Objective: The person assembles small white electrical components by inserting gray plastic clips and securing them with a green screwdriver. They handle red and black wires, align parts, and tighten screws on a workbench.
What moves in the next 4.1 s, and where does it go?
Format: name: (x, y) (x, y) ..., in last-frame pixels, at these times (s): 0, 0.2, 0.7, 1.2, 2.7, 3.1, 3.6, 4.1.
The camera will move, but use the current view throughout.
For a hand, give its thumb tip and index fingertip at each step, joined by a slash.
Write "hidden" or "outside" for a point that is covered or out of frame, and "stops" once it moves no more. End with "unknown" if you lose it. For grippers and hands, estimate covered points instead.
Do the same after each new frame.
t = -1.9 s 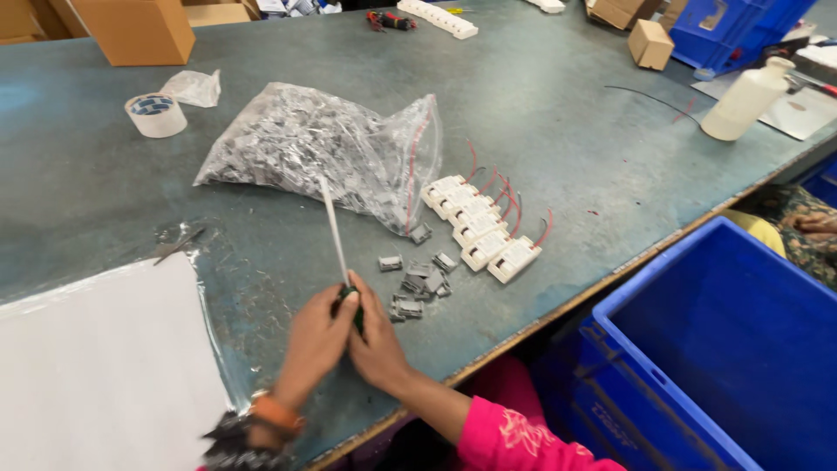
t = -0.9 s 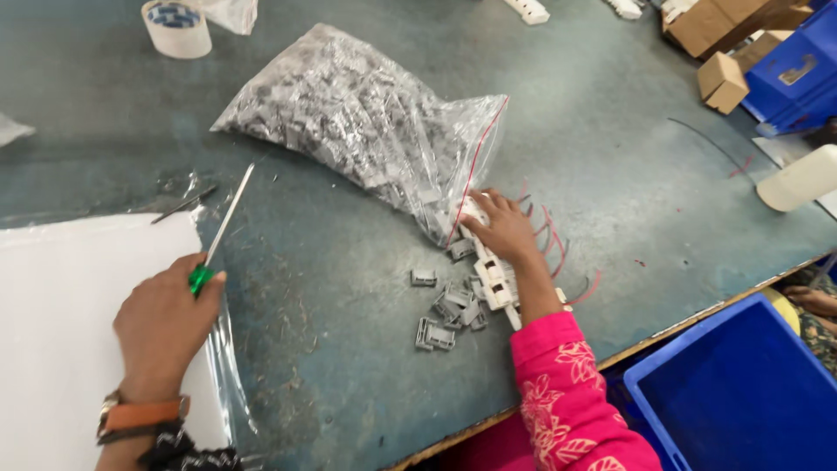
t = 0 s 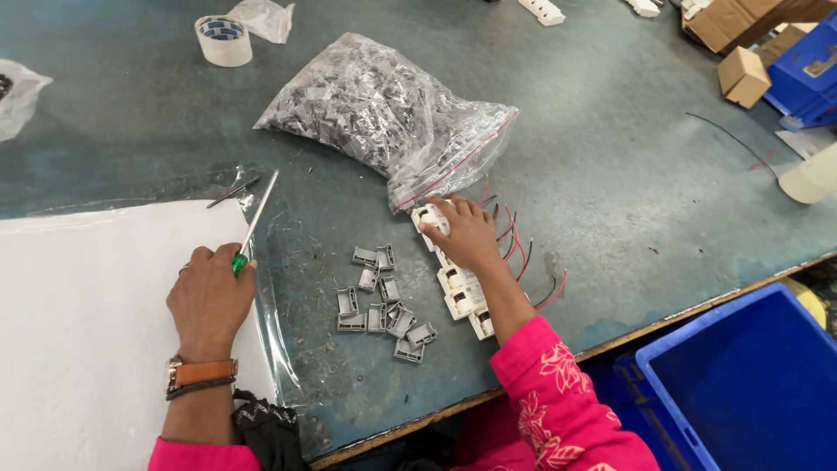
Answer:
green-handled screwdriver: (249, 237) (240, 226) (488, 253) (605, 295) (441, 195) (424, 217) (543, 238) (557, 244)
white wired module: (428, 217) (427, 219) (429, 223) (429, 223) (429, 223) (429, 223) (430, 230) (411, 238)
white wired module: (454, 277) (454, 277) (454, 277) (454, 277) (454, 277) (454, 277) (454, 277) (474, 294)
white wired module: (464, 302) (464, 302) (464, 302) (464, 302) (464, 302) (464, 302) (464, 302) (489, 319)
white wired module: (485, 323) (485, 323) (485, 323) (485, 323) (485, 323) (485, 323) (485, 323) (515, 323)
left hand: (250, 268)/(236, 252) (251, 248)/(236, 237) (475, 291)/(474, 270) (480, 355)/(488, 307) (281, 212)/(283, 204) (312, 231)/(316, 222) (432, 256)/(432, 233) (444, 258)/(425, 225)
right hand: (424, 229)/(435, 198) (422, 228)/(432, 198) (481, 299)/(461, 262) (610, 303)/(581, 307) (461, 214)/(441, 200) (445, 235)/(422, 215) (550, 247)/(560, 221) (530, 321)/(558, 285)

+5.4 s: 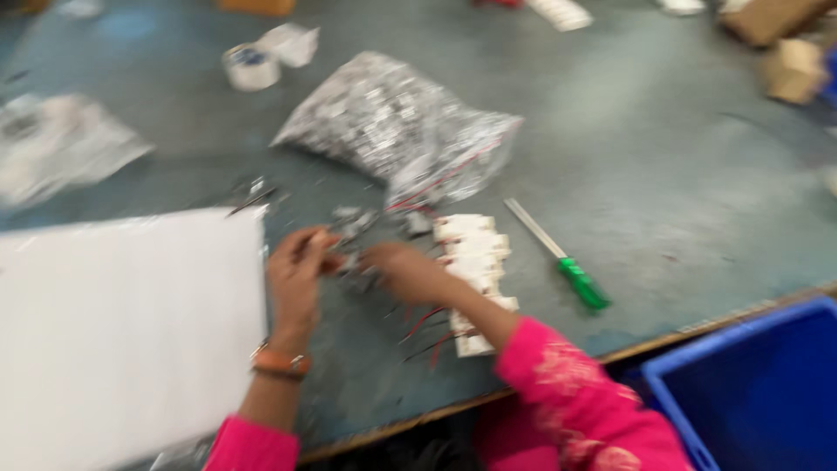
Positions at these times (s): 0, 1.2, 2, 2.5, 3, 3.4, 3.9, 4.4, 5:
gray plastic clip: (348, 262) (422, 310) (487, 298) (497, 312) (467, 349) (463, 356) (467, 354) (464, 345) (463, 343)
left hand: (319, 238)/(327, 232) (385, 332)/(381, 323) (422, 318)/(427, 335) (452, 349)/(453, 348) (458, 368)/(455, 365) (460, 369)/(457, 366) (458, 373)/(461, 374) (454, 375)/(458, 370) (483, 361)/(464, 361)
right hand: (389, 283)/(361, 268) (412, 342)/(407, 309) (475, 320)/(473, 291) (501, 330)/(500, 298) (484, 375)/(470, 335) (487, 377)/(468, 341) (492, 371)/(476, 343) (491, 365)/(473, 341) (484, 366)/(471, 344)

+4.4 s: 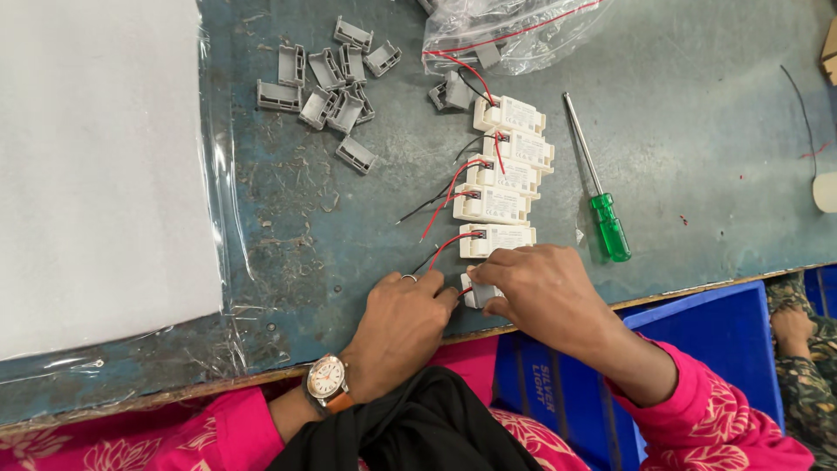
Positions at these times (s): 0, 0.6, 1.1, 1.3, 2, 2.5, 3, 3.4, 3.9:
green-handled screwdriver: (596, 183) (596, 183) (585, 197) (600, 181) (711, 324) (597, 271) (560, 281) (555, 201) (557, 206)
white wired module: (492, 290) (499, 292) (512, 302) (520, 297) (507, 291) (488, 295) (573, 268) (653, 223) (653, 223)
gray plastic clip: (483, 293) (483, 289) (464, 292) (477, 281) (480, 284) (474, 292) (554, 276) (644, 225) (644, 225)
gray plastic clip: (356, 154) (356, 154) (356, 154) (356, 154) (356, 154) (356, 154) (356, 154) (345, 156) (497, 250)
left hand: (440, 309)/(445, 302) (480, 302)/(454, 293) (466, 292)/(432, 298) (443, 288)/(436, 271) (441, 303)/(440, 296) (438, 315)/(436, 304) (418, 286)/(405, 284) (353, 164)/(337, 151) (489, 227)/(487, 239)
right hand: (489, 309)/(475, 277) (482, 310)/(473, 280) (569, 211)/(575, 196) (598, 197)/(614, 190) (631, 270)/(575, 292) (540, 265)/(520, 293) (543, 292)/(540, 273) (544, 221)/(568, 183) (482, 269)/(516, 222)

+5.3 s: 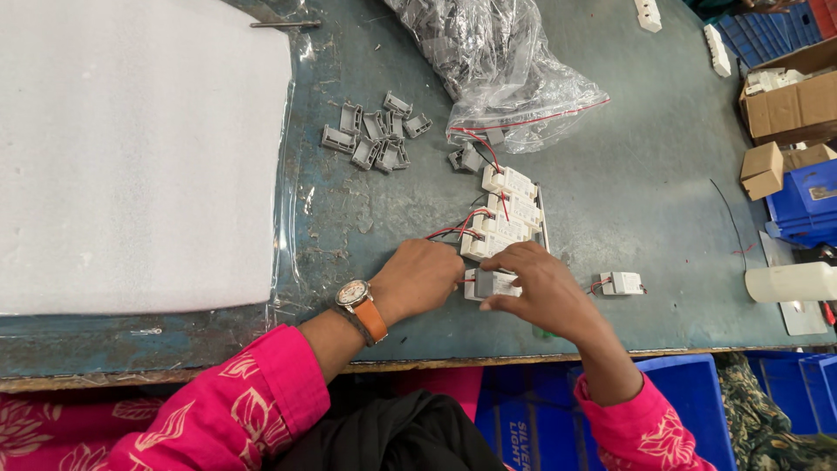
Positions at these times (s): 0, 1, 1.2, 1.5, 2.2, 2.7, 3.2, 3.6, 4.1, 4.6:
green-handled screwdriver: (545, 246) (545, 246) (545, 246) (583, 283) (657, 266) (552, 295) (452, 292) (557, 266) (540, 232) (425, 174)
white wired module: (494, 284) (496, 280) (500, 292) (499, 292) (495, 290) (488, 284) (524, 290) (591, 251) (608, 246) (608, 246)
gray plastic clip: (484, 283) (485, 281) (482, 293) (479, 288) (478, 287) (476, 283) (537, 269) (580, 259) (601, 252) (601, 252)
left hand: (451, 284)/(446, 282) (456, 295)/(455, 293) (452, 298)/(452, 292) (445, 293)/(446, 288) (442, 287)/(445, 282) (447, 285)/(442, 280) (440, 303)/(437, 287) (450, 305)/(445, 291) (461, 298)/(458, 285) (433, 197)/(441, 195)
right hand: (484, 304)/(486, 266) (483, 301)/(486, 268) (537, 279)/(553, 257) (570, 281)/(584, 273) (598, 238)/(569, 272) (559, 265)/(543, 299) (467, 321)/(467, 294) (552, 294)/(555, 275) (526, 267)/(531, 247) (516, 202)/(517, 180)

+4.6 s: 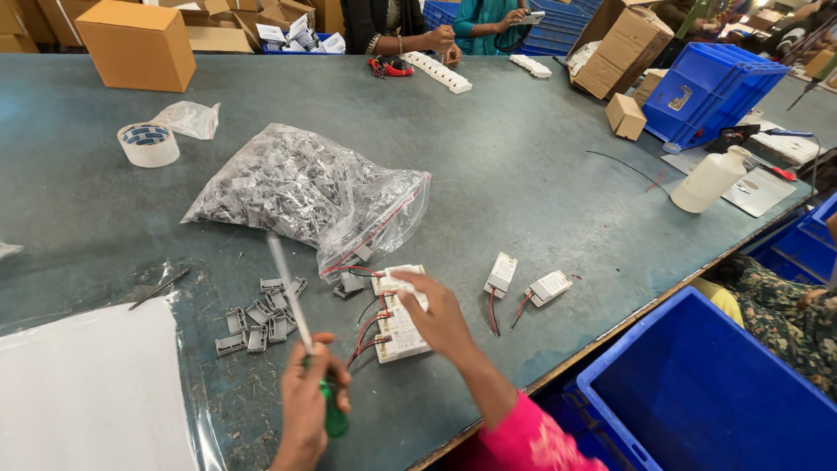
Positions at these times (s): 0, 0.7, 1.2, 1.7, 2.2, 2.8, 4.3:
green-handled screwdriver: (305, 338) (295, 340) (156, 376) (141, 428) (129, 453) stops
white wired module: (402, 344) (406, 376) (413, 414) (408, 416) (415, 392) (420, 403) (404, 420)
white wired module: (398, 321) (392, 353) (393, 393) (396, 374) stops
white wired module: (403, 301) (386, 326) (393, 334) (401, 343) stops
white wired module: (396, 279) (395, 298) (391, 326) stops
gray plastic clip: hidden hidden hidden (287, 329) (360, 305) (440, 362) (387, 431)
left hand: (324, 348)/(336, 338) (305, 351)/(321, 339) (177, 415)/(148, 366) (149, 466)/(149, 432) (380, 430)/(379, 417) (377, 430)/(377, 428) (380, 439)/(379, 442)
right hand: (399, 302)/(394, 282) (366, 331)/(375, 290) (368, 365)/(370, 319) (290, 341)/(283, 319) (366, 308)/(354, 281) (446, 379)/(448, 364) (402, 441)/(392, 427)

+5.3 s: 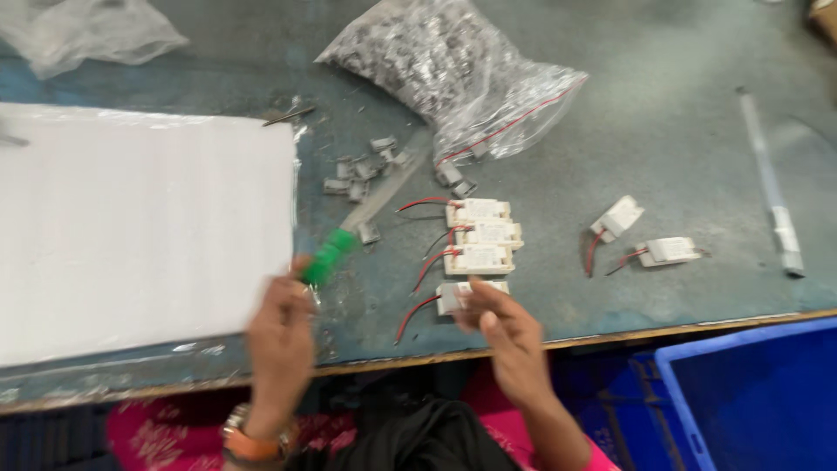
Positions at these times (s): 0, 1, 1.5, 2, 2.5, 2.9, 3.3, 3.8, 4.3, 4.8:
green-handled screwdriver: (353, 222) (622, 294) (497, 249) (482, 332) (549, 184) (480, 214) (475, 307) (568, 236) (588, 252) (588, 252)
white wired module: (471, 297) (473, 300) (466, 305) (510, 298) (616, 206) stops
white wired module: (477, 260) (477, 260) (477, 260) (477, 260) (477, 260) (478, 270) (468, 284) (469, 293) (469, 293) (449, 296)
gray plastic clip: (451, 298) (455, 303) (455, 307) (499, 313) (604, 205) stops
gray plastic clip: (368, 233) (368, 233) (368, 233) (368, 233) (368, 233) (368, 233) (371, 228) (436, 296) (463, 306) (476, 292)
left hand: (304, 292)/(309, 280) (428, 312)/(425, 307) (428, 314)/(426, 309) (448, 355)/(448, 335) (448, 346)/(440, 330) (391, 275)/(385, 267) (379, 247)/(378, 234) (434, 316)/(433, 273) (460, 327)/(461, 299) (433, 318)/(427, 298)
right hand: (489, 313)/(475, 286) (526, 270)/(517, 283) (478, 257)/(475, 271) (504, 333)/(483, 318) (547, 208)/(532, 195) (477, 228)/(480, 209) (482, 314)/(472, 286) (548, 258)/(572, 228) (472, 329)/(473, 296) (478, 313)/(480, 279)

